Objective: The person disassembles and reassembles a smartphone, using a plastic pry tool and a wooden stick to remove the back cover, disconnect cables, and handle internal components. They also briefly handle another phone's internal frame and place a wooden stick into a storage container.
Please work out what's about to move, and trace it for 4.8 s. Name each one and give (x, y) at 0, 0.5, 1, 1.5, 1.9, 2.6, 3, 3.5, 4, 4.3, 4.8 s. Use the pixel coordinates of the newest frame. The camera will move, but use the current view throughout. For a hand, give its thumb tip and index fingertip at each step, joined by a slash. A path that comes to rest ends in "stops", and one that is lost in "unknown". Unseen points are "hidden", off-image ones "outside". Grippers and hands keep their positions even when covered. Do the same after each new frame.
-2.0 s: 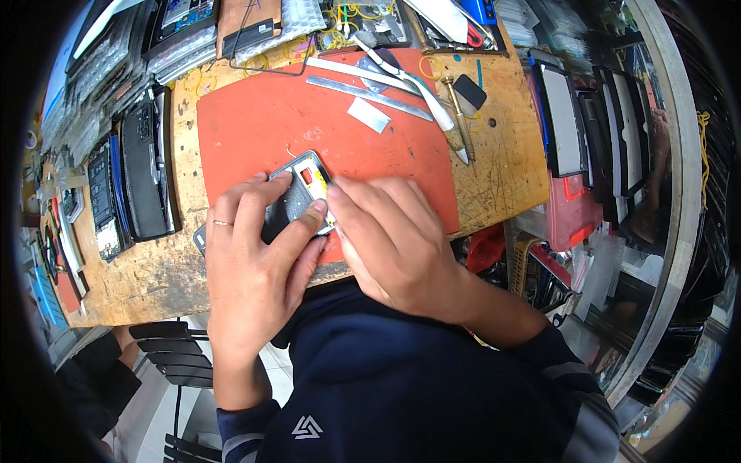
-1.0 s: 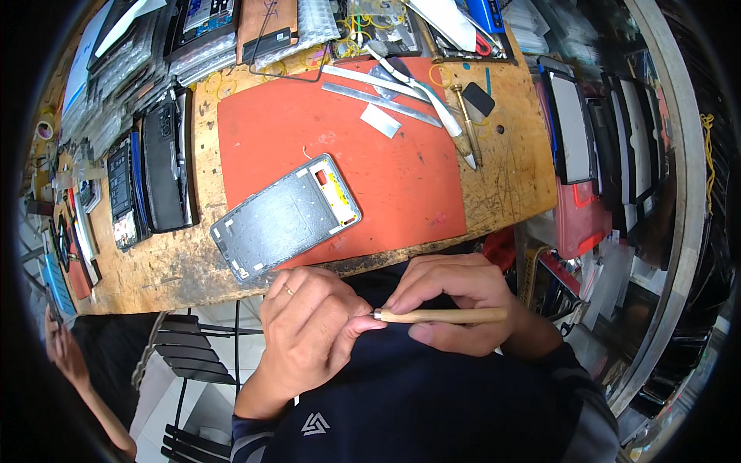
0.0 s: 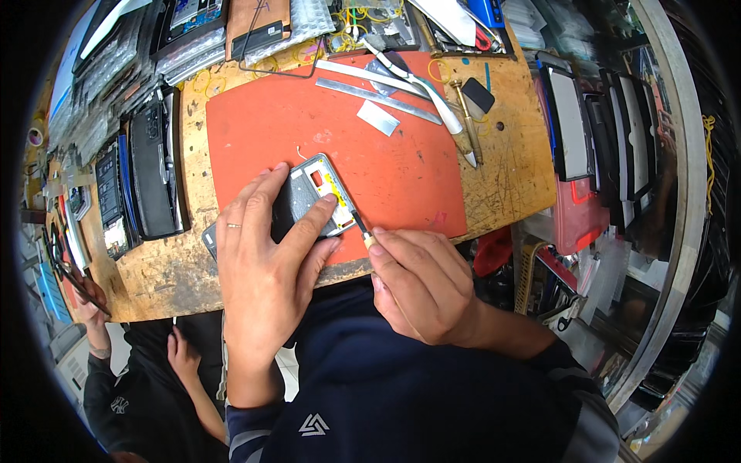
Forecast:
wooden-handled scraper tool: (370, 243) (353, 215) (344, 203) (344, 203) (394, 218) (485, 216) (485, 187) (457, 267) (457, 177) (452, 182) (442, 192)
opened iPhone with exposed battery: (76, 273) (76, 273) (76, 273) (76, 273) (76, 273) (76, 273) (76, 273) (76, 273) (103, 247) (101, 256) (88, 270)
right hand: (381, 269)/(380, 243) (365, 245)/(364, 216) (356, 239)/(356, 208) (354, 229)/(352, 197) (377, 201)/(366, 175) (476, 211)/(471, 188) (476, 178)/(472, 157) (476, 252)/(461, 239) (460, 165)/(444, 160) (444, 171)/(433, 164) (431, 183)/(425, 173)

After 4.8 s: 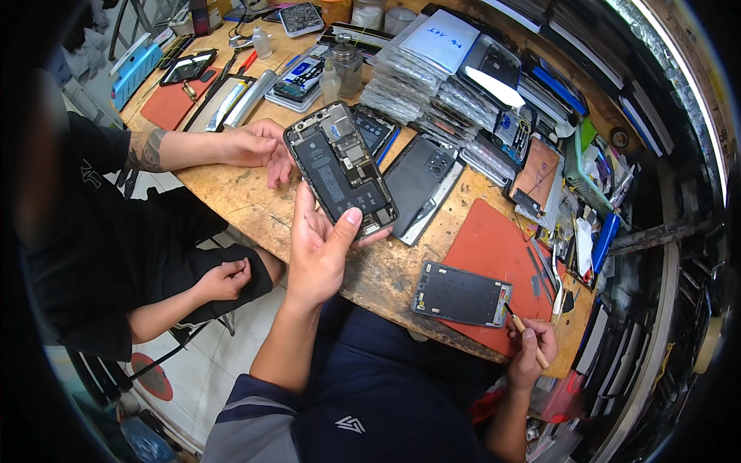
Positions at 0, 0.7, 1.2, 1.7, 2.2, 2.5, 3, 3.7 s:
wooden-handled scraper tool: (528, 337) (527, 339) (528, 338) (527, 339) (525, 337) (525, 338) (525, 338) (563, 288)
opened iPhone with exposed battery: (340, 170) (360, 206) (351, 200) (348, 200) (353, 204) (351, 206) (352, 206) (407, 184)
left hand: (354, 205)/(337, 163) (333, 193)/(359, 187) (323, 199)/(343, 181) (324, 203)/(340, 190) (324, 206)/(344, 186) (324, 207)/(344, 187) (323, 210)/(342, 202) (379, 181)/(398, 163)
right hand: (529, 329)/(524, 323) (528, 331)/(523, 325) (527, 332)/(523, 324) (527, 331)/(523, 324) (526, 332)/(523, 325) (526, 331)/(522, 324) (526, 332)/(522, 325) (550, 287)/(540, 267)

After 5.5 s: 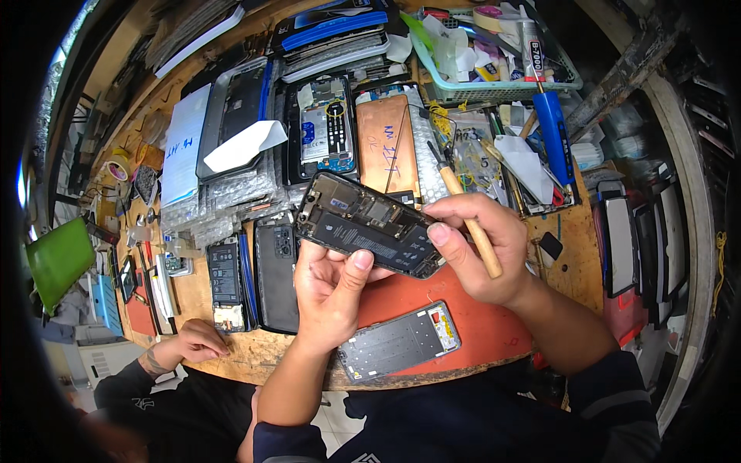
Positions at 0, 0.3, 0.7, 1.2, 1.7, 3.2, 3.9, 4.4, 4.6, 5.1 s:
wooden-handled scraper tool: (467, 212) (461, 202) (462, 203) (492, 176) (462, 218) (441, 224) (419, 264) (456, 230) (460, 230) (462, 234)
opened iPhone with exposed battery: (372, 225) (375, 214) (374, 214) (366, 208) (385, 228) (396, 241) (386, 241) (394, 249) (400, 253) (399, 255)
left hand: (364, 248)/(351, 214) (368, 243)/(356, 209) (370, 242)/(359, 207) (353, 238)/(342, 208) (381, 254)/(365, 220) (387, 267)/(366, 225) (357, 254)/(355, 227) (376, 263)/(367, 229) (387, 264)/(374, 238) (390, 273)/(374, 241)
right hand: (431, 227)/(428, 208) (430, 212)/(424, 197) (432, 211)/(424, 199) (446, 216)/(458, 150) (412, 254)/(398, 224) (400, 258)/(403, 248) (399, 280)/(389, 257) (403, 265)/(403, 239) (406, 260)/(402, 240) (403, 263)/(403, 248)

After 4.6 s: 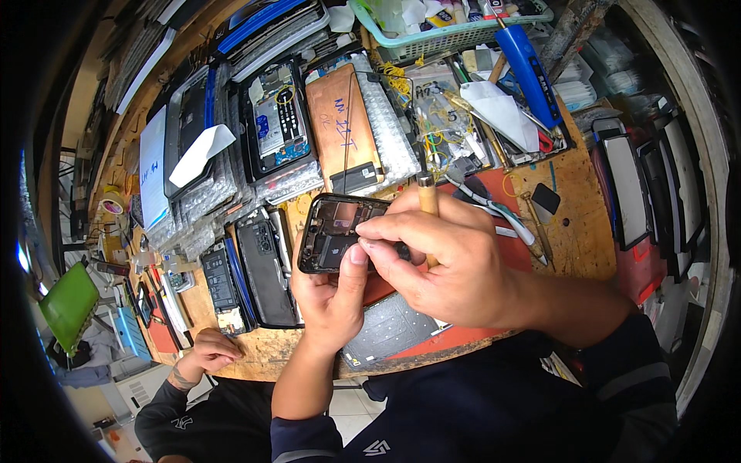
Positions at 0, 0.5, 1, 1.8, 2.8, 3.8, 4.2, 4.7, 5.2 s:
wooden-handled scraper tool: (428, 203) (431, 207) (432, 212) (415, 247) (399, 286) (424, 206) (422, 211) (422, 213) (422, 196)
left hand: (359, 251)/(343, 225) (363, 259)/(342, 228) (365, 256)/(343, 232) (327, 260)/(320, 226) (322, 254)/(327, 230) (340, 263)/(330, 224) (323, 258)/(329, 224) (337, 256)/(331, 226) (350, 256)/(337, 224)
right hand: (374, 244)/(362, 224) (371, 248)/(364, 233) (369, 255)/(369, 236) (371, 266)/(360, 251) (375, 275)/(358, 256) (371, 252)/(370, 235) (369, 257)/(368, 242) (367, 254)/(368, 239) (373, 241)/(373, 228)

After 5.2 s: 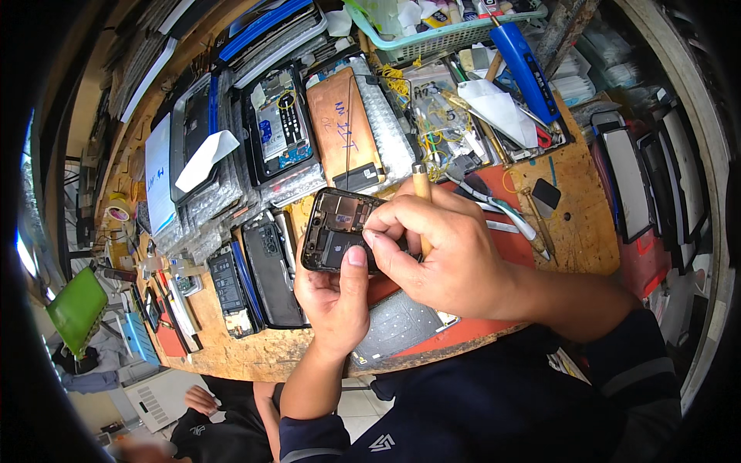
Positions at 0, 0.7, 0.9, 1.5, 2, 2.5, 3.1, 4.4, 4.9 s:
left hand: (354, 255)/(341, 225) (330, 246)/(322, 217) (344, 246)/(322, 212) (351, 245)/(325, 209) (366, 254)/(339, 217) (362, 249)/(343, 217) (361, 250)/(338, 214) (346, 250)/(327, 215) (348, 252)/(326, 215)
right hand: (375, 239)/(375, 227) (373, 228)/(376, 220) (371, 230)/(378, 230) (374, 225)/(378, 223) (369, 229)/(380, 222) (370, 229)/(384, 238) (366, 233)/(379, 237) (370, 256)/(376, 243) (367, 243)/(379, 240)

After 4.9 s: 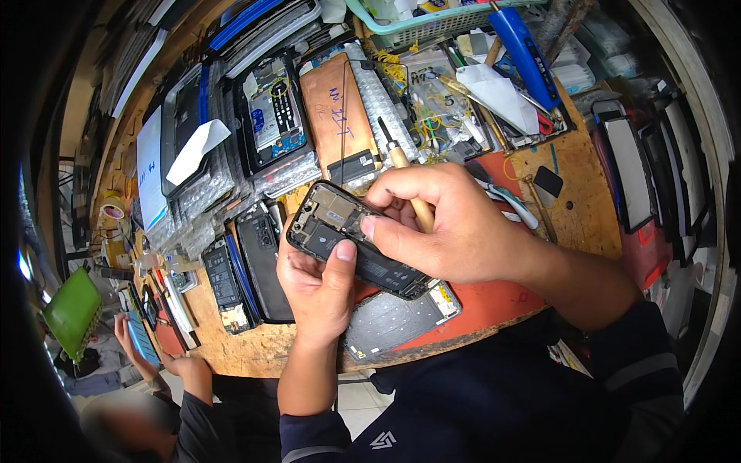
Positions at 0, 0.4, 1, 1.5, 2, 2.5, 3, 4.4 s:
wooden-handled scraper tool: (409, 177) (411, 174) (410, 174) (409, 175) (424, 193) (424, 194) (420, 199) (405, 263)
opened iPhone with exposed battery: (361, 240) (358, 239) (361, 241) (373, 241) (353, 223) (363, 227) (366, 230) (356, 241)
left hand: (344, 243)/(321, 205) (354, 245)/(322, 215) (351, 245)/(332, 215) (346, 235)/(331, 206) (340, 231)/(317, 201) (355, 239)/(314, 215) (355, 243)/(311, 223) (331, 260)/(295, 238)
right hand: (364, 233)/(376, 229) (369, 237)/(381, 227) (364, 246)/(381, 226) (364, 229)/(374, 228) (373, 232)/(355, 211) (366, 239)/(358, 221) (367, 242)/(356, 224) (373, 274)/(348, 248)

